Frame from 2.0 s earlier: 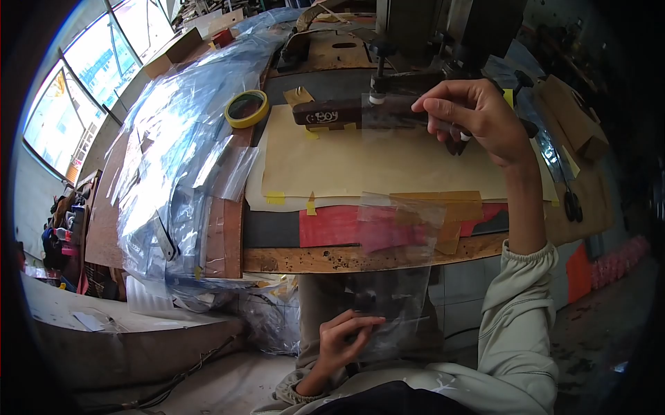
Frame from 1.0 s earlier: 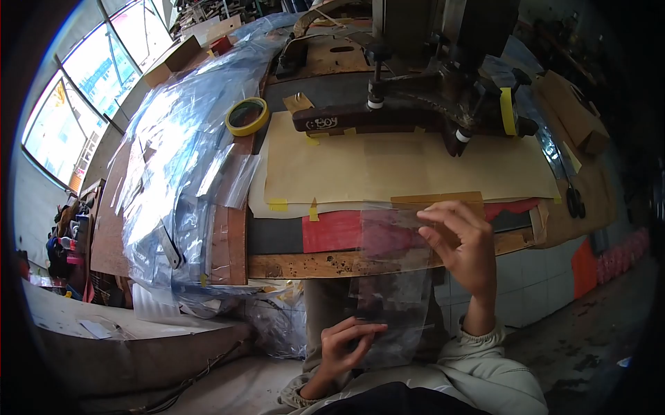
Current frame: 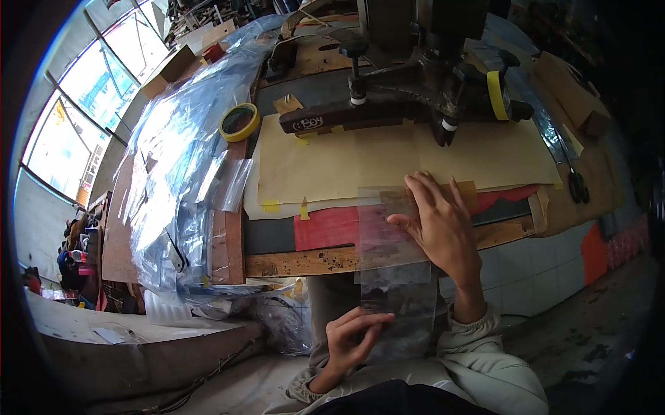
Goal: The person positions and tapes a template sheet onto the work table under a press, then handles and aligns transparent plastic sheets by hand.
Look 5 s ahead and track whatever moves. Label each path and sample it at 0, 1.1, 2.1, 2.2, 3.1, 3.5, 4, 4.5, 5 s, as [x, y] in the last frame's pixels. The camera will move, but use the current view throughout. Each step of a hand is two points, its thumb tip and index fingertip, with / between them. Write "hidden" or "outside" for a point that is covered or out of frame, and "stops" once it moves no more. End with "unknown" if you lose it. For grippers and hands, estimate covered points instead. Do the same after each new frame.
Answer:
transparent plastic sleeve: [395, 244] [396, 233] [396, 233] [393, 223] [387, 218] [389, 222] [391, 237] [385, 238] [385, 238]
left hand: [377, 323]/[388, 313] [385, 317]/[397, 305] [391, 324]/[407, 311] [390, 315]/[403, 302] [381, 298]/[391, 285] [382, 293]/[391, 283] [383, 294]/[387, 281] [373, 281]/[358, 252] [373, 276]/[359, 252]
right hand: [389, 219]/[414, 176] [386, 209]/[411, 173] [385, 208]/[409, 171] [383, 200]/[408, 164] [379, 187]/[403, 155] [382, 187]/[404, 156] [409, 305]/[423, 283] [410, 286]/[441, 258] [400, 283]/[434, 253]

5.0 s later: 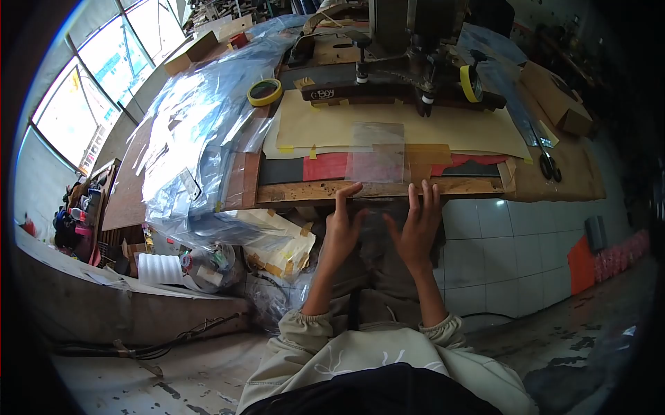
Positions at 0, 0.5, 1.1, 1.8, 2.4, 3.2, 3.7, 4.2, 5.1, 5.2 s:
left hand: [364, 211]/[354, 186] [364, 210]/[354, 187] [365, 210]/[354, 187] [366, 209]/[355, 187] [366, 209]/[354, 187] [366, 214]/[355, 187] [368, 221]/[356, 190] [363, 216]/[374, 212] [364, 227]/[374, 222] [367, 235]/[379, 230]

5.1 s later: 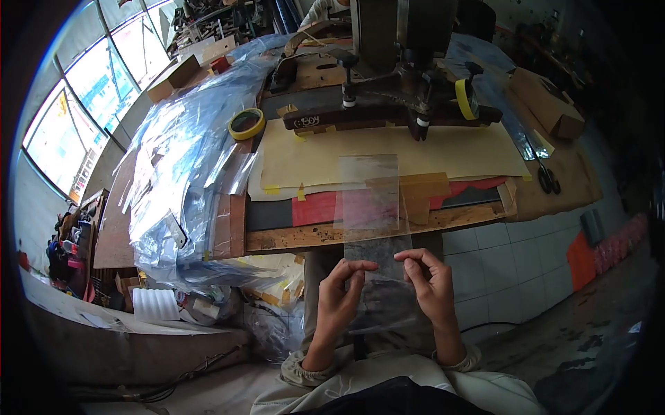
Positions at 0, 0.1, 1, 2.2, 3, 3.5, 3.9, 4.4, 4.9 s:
transparent plastic sleeve: [373, 218] [375, 230] [394, 254] [385, 296] [378, 303] [381, 308] [378, 307] [379, 308] [390, 306]
left hand: [362, 274]/[373, 268] [367, 282]/[379, 277] [375, 330]/[384, 324] [363, 346]/[372, 342] [365, 346]/[376, 351] [370, 345]/[381, 351] [372, 347]/[381, 352] [371, 347]/[382, 352] [372, 351]/[386, 354]
right hand: [408, 261]/[399, 261] [412, 269]/[402, 268] [420, 172]/[428, 137] [403, 262]/[392, 247] [279, 211]/[283, 171] [280, 211]/[288, 175] [278, 185]/[289, 153] [280, 185]/[290, 152] [287, 210]/[286, 175]

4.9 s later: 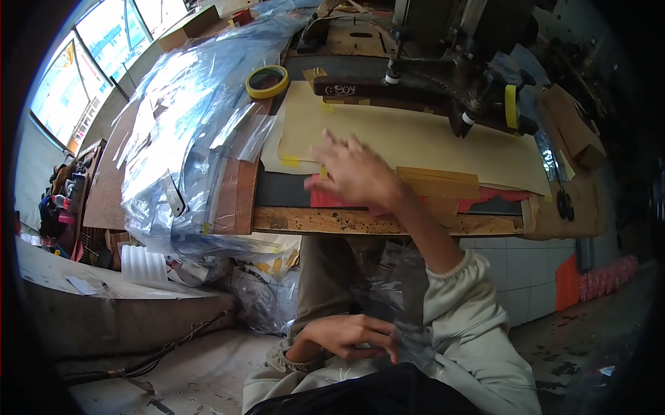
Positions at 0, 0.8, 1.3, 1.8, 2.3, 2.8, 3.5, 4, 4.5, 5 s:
transparent plastic sleeve: [403, 309] [405, 318] [413, 314] [416, 313] [411, 298] [411, 300] [414, 305] [412, 308] [409, 305] [413, 324]
left hand: [378, 353]/[393, 358] [361, 277]/[359, 265] [384, 315]/[385, 298] [397, 313]/[403, 261] [396, 312]/[389, 254] [393, 308]/[394, 256] [395, 313]/[407, 275] [396, 316]/[410, 280] [394, 306]/[390, 258] [393, 320]/[394, 292]
right hand: [307, 188]/[310, 147] [463, 333]/[470, 316] [390, 377]/[393, 372] [396, 378]/[404, 354] [432, 295]/[463, 245] [429, 287]/[462, 243] [422, 282]/[440, 252] [422, 283]/[431, 256] [423, 283]/[430, 284] [433, 352]/[441, 362]

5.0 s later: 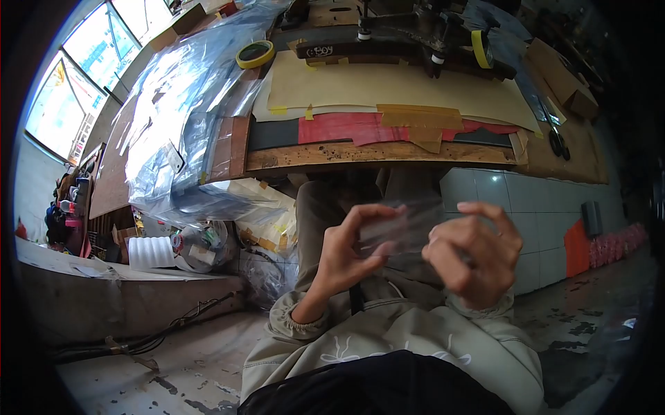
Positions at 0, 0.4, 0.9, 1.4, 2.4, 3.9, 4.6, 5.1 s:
transparent plastic sleeve: [403, 230] [404, 200] [393, 162] [390, 155] [394, 150] [399, 139] [398, 140] [395, 132]
left hand: [387, 242]/[383, 209] [384, 217]/[384, 181] [382, 182]/[377, 165] [380, 178]/[377, 167] [385, 172]/[381, 149] [391, 169]/[385, 144] [388, 174]/[382, 151] [385, 190]/[376, 166]
right hand: [427, 248]/[435, 249] [433, 26]/[435, 13] outside [355, 113]/[381, 104] [361, 103]/[388, 85] unknown

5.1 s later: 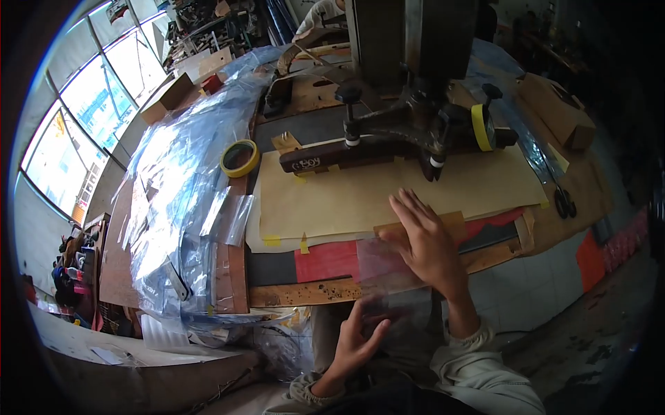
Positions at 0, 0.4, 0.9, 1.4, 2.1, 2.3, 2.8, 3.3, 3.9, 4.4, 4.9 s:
left hand: [387, 321]/[377, 296] [377, 313]/[351, 283] [376, 307]/[368, 269] [376, 306]/[371, 270] [377, 308]/[370, 270] [376, 309]/[370, 271] [376, 309]/[369, 271] [376, 309]/[369, 270] [376, 309]/[369, 270] [376, 309]/[368, 271] [380, 312]/[371, 277]
right hand: [381, 238]/[398, 201] [388, 290]/[404, 253] [403, 277]/[404, 253] [406, 277]/[404, 253] [407, 278]/[403, 253] [406, 277]/[404, 253] stops

